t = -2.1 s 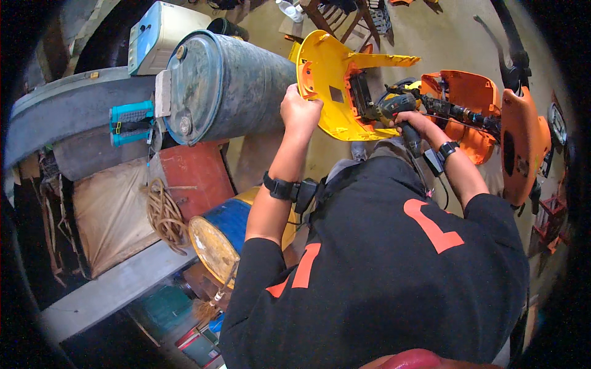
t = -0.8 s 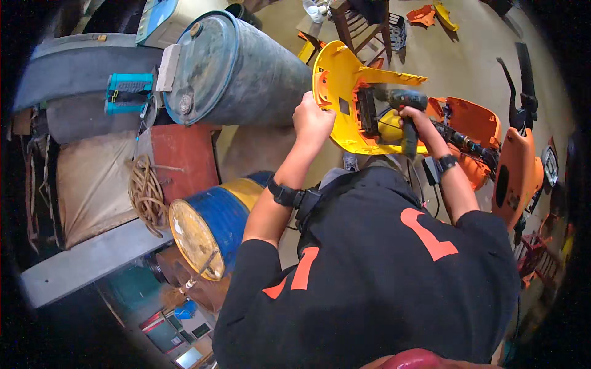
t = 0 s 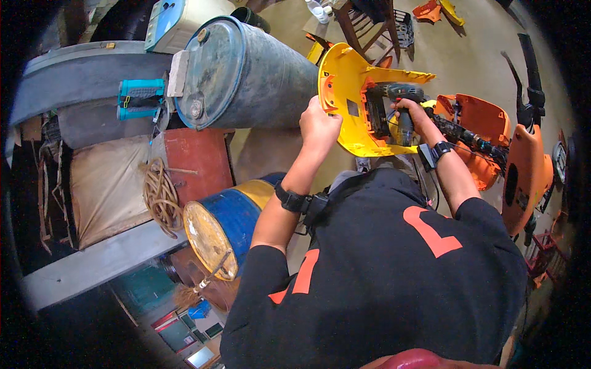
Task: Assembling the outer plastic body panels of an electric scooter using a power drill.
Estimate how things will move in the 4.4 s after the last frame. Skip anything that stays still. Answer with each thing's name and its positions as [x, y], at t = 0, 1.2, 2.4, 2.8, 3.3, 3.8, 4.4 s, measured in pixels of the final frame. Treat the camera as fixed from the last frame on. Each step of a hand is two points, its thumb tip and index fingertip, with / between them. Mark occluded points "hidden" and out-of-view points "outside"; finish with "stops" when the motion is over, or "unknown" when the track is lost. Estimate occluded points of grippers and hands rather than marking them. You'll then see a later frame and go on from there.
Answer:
right hand: [399, 103]/[393, 106] [402, 101]/[398, 104] [399, 96]/[397, 100] [397, 97]/[396, 100] [395, 99]/[394, 101] [398, 97]/[395, 99] [409, 99]/[406, 101]

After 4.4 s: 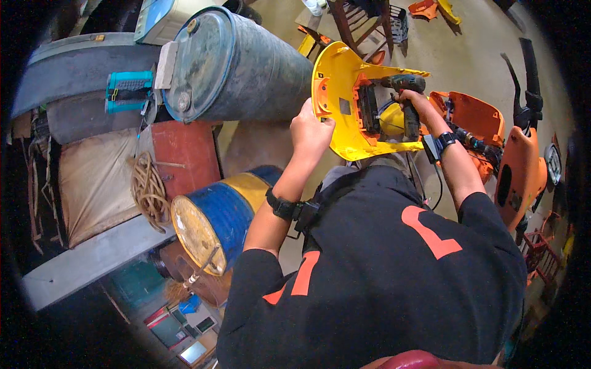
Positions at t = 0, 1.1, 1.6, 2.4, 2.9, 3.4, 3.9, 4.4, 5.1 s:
cordless power drill: [407, 87] [404, 86] [406, 78] [411, 86] [425, 92] [474, 149] [465, 222] [446, 242] [434, 248]
yellow scooter front panel: [348, 103] [349, 105] [349, 106] [348, 105] [347, 101] [354, 85] [368, 80] [369, 83] [358, 90]
left hand: [329, 117]/[321, 101] [331, 119]/[324, 103] [335, 122]/[327, 104] [331, 118]/[324, 104] [326, 106]/[323, 95] [337, 71]/[336, 70] [346, 51]/[350, 51] [348, 52]/[349, 50] [362, 121]/[384, 130]
right hand: [403, 95]/[400, 97] [400, 93]/[398, 96] [401, 86]/[401, 87] [408, 91]/[404, 93] [428, 102]/[417, 99] [474, 167]/[464, 141] [453, 242]/[455, 212] [431, 262]/[448, 227] [414, 273]/[430, 231]

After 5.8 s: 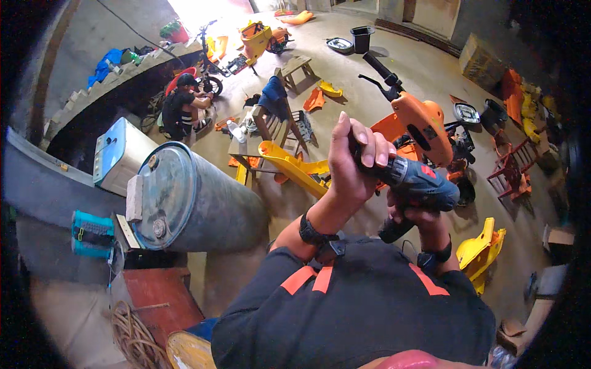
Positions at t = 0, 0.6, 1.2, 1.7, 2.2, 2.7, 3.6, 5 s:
cordless power drill: [417, 183] [432, 198] [421, 235] [403, 230] [408, 211] [421, 209] [386, 169] [369, 135]
left hand: [337, 115]/[358, 140] [372, 137]/[387, 155] [351, 134]/[407, 174] [343, 121]/[395, 159] [366, 121]/[397, 148] [383, 126]/[413, 149] [329, 115]/[351, 116] [282, 173]/[280, 163]
right hand: [404, 211]/[389, 180] [426, 222]/[403, 198] [396, 245]/[390, 232] [383, 225]/[383, 219] [412, 199]/[392, 209] [410, 214]/[403, 206] [373, 183]/[375, 174] [367, 145]/[364, 144]

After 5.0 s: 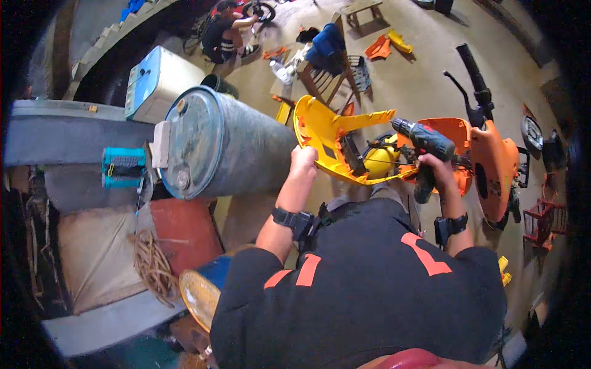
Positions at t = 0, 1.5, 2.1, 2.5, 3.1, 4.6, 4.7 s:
cordless power drill: [428, 146] [378, 128] stops
yellow scooter front panel: [331, 140] [330, 158] stops
left hand: [317, 152]/[317, 137] [327, 180]/[319, 159] stops
right hand: [422, 158]/[419, 153] [374, 134]/[373, 137] stops

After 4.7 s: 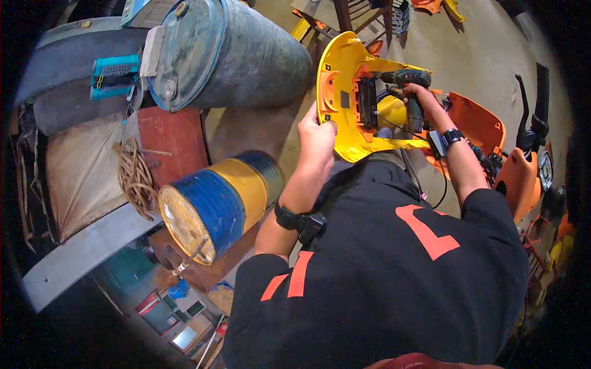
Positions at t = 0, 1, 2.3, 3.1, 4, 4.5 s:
cordless power drill: [412, 83] [412, 78] [403, 76] [459, 146] [407, 260] [412, 249]
yellow scooter front panel: [348, 98] [348, 101] [346, 100] [351, 81] [392, 73] [391, 82]
left hand: [337, 128]/[335, 96] [338, 133]/[336, 95] [339, 133]/[336, 95] [337, 73]/[342, 57] [395, 46]/[402, 38] [380, 70]/[385, 54]
right hand: [407, 88]/[404, 91] [408, 85]/[404, 88] [399, 85]/[397, 88] [449, 161]/[449, 152] [395, 260]/[398, 253] [400, 250]/[402, 242]

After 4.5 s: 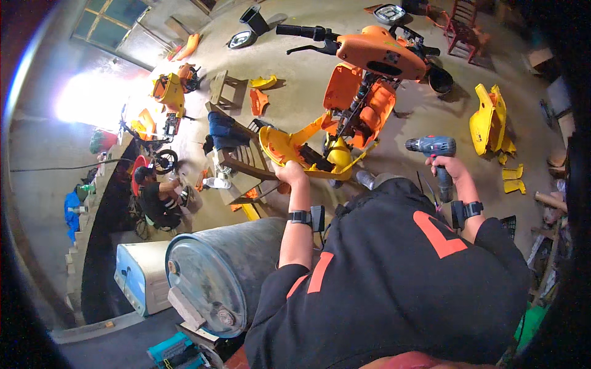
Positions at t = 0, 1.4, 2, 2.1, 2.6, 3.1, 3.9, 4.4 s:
cordless power drill: [436, 149] [459, 186] [472, 205] [475, 207] [485, 211] [505, 150] [478, 47] [463, 36]
yellow scooter front panel: [294, 150] [319, 171] [334, 166] [334, 166] [334, 166] [334, 166] hidden hidden
left hand: [288, 157]/[277, 150] [319, 181]/[317, 180] [322, 205]/[326, 203] [326, 214]/[330, 213] [372, 180]/[375, 180] [398, 154]/[394, 154] [451, 103]/[447, 106] [483, 83]/[482, 89]
right hand: [436, 162]/[430, 161] [460, 193]/[457, 192] [469, 208]/[467, 210] [472, 209]/[470, 211] [483, 207]/[480, 211] [505, 153]/[505, 157] [479, 45]/[478, 42] [465, 41]/[464, 31]

